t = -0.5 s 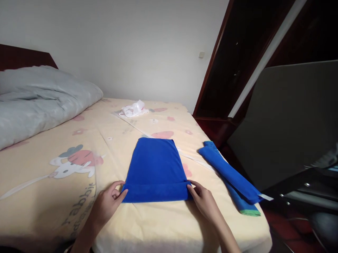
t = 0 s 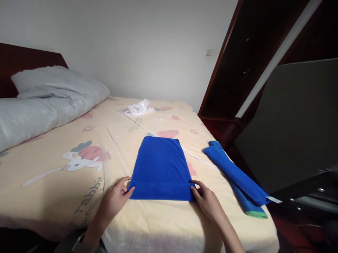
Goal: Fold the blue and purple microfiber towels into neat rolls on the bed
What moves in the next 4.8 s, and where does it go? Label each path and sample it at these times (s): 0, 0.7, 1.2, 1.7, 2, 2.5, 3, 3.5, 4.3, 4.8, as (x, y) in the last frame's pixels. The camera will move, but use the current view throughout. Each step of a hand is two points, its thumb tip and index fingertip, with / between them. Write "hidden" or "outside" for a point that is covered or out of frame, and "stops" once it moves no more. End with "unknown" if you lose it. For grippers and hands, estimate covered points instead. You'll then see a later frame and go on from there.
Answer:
left hand: (132, 187)/(131, 180) (133, 186)/(135, 183) (132, 195)/(144, 186) (134, 181)/(133, 176) (134, 181)/(133, 177) (134, 184)/(133, 178) (133, 185)/(133, 181) (136, 187)/(140, 182) (135, 194)/(149, 183) (135, 178)/(133, 170)
right hand: (193, 186)/(190, 182) (196, 186)/(194, 180) (191, 198)/(183, 185) (193, 183)/(192, 176) (193, 186)/(191, 180) (195, 186)/(192, 187) (194, 184)/(194, 193) (194, 184)/(193, 179) (190, 194)/(180, 181) (193, 179)/(193, 173)

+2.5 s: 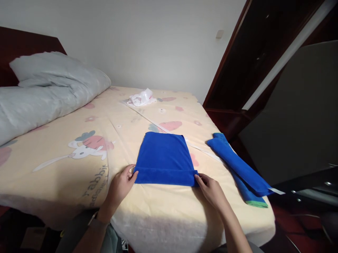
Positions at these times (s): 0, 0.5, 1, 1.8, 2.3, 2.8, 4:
blue microfiber towel: (165, 160) (165, 159) (165, 160) (164, 158) (165, 152) (165, 156) (164, 163)
left hand: (136, 172)/(135, 166) (136, 173)/(135, 169) (138, 175)/(142, 170) (137, 181)/(151, 172) (138, 167)/(135, 159) (136, 165)/(136, 161) (142, 184)/(154, 174)
right hand: (196, 175)/(193, 176) (195, 173)/(195, 181) (196, 173)/(195, 169) (191, 182)/(182, 170) (195, 169)/(194, 163) (197, 169)/(193, 166) (190, 184)/(183, 170)

